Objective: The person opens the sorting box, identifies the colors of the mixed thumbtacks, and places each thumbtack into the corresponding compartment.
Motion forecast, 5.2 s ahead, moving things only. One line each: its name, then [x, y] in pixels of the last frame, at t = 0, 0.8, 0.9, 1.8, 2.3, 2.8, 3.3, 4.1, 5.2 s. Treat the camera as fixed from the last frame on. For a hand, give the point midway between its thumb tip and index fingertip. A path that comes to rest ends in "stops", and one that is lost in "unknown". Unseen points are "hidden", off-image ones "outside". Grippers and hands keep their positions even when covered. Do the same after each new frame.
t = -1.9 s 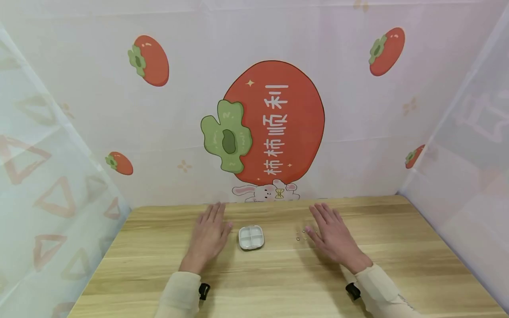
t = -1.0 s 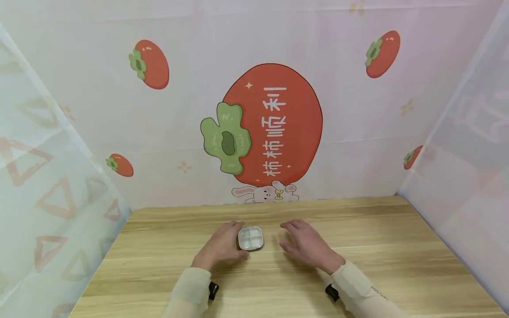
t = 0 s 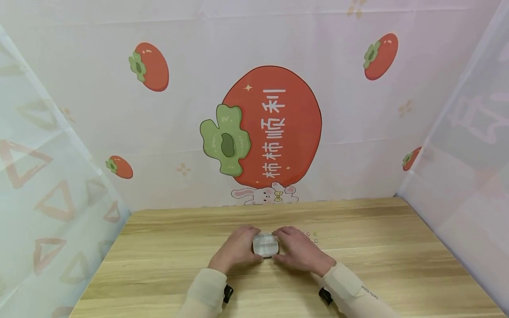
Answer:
right hand: [269, 247] [268, 248] [268, 249] [268, 245] [271, 245] [272, 241] [271, 235] [270, 230] [270, 229]

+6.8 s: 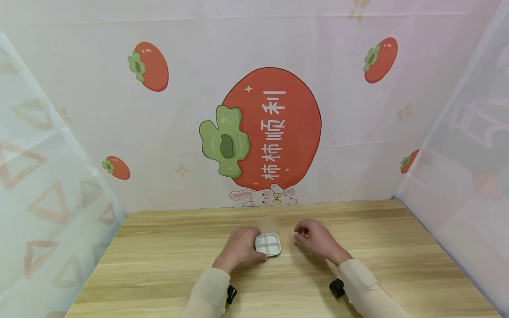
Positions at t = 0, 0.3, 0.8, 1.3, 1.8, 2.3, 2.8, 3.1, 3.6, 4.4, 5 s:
dark green thumbtack: hidden hidden [314, 243] [315, 242] [315, 242] [315, 241] [315, 241] [314, 239] [307, 235] [283, 238] [276, 242]
right hand: [292, 235] [298, 237] [310, 239] [313, 244] [313, 243] [313, 244] [314, 243] [314, 241] [306, 236] [282, 239] [274, 244]

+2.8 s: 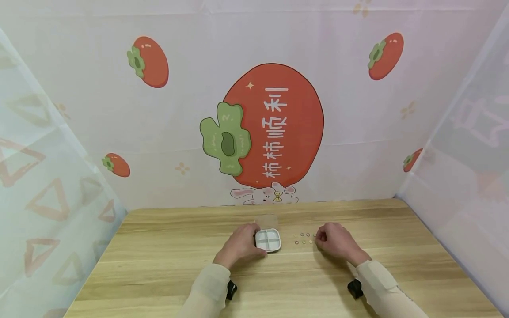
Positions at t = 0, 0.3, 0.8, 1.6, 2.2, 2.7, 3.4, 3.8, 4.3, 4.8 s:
dark green thumbtack: [317, 240] [316, 238] [308, 234] [284, 237] [277, 241] [275, 243] stops
right hand: [315, 243] [315, 240] [308, 235] [283, 238] [275, 243] stops

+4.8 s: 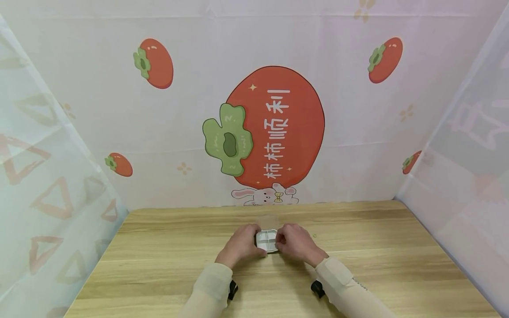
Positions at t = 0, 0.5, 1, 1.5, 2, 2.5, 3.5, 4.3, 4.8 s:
right hand: [274, 246] [274, 246] [280, 243] [290, 240] [301, 237] [310, 238] [309, 243] [309, 242] [303, 238]

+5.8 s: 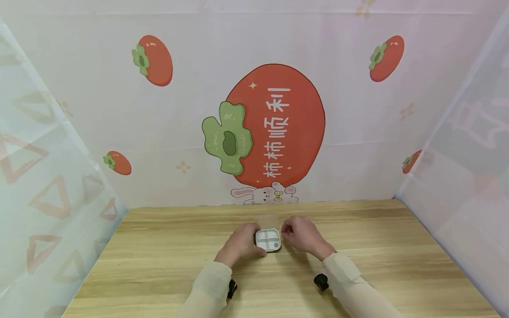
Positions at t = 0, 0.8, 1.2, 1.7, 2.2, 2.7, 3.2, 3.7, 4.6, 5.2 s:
right hand: [280, 236] [272, 236] [271, 235] [271, 235] [271, 235] [272, 235] [272, 235] [275, 235] [291, 239] [301, 241]

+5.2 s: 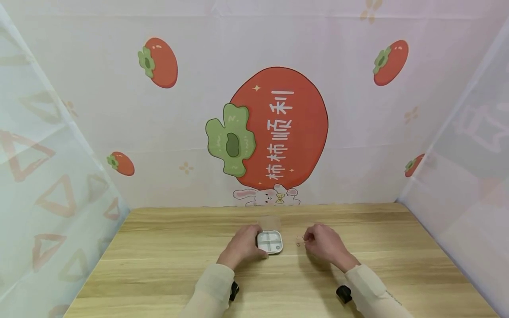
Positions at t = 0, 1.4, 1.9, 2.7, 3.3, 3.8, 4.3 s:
gold thumbtack: [305, 244] [305, 244] [306, 243] [298, 241] [284, 240] [272, 242] [266, 243]
right hand: [303, 244] [304, 246] [306, 247] [297, 242] [282, 241] [269, 244] [262, 246]

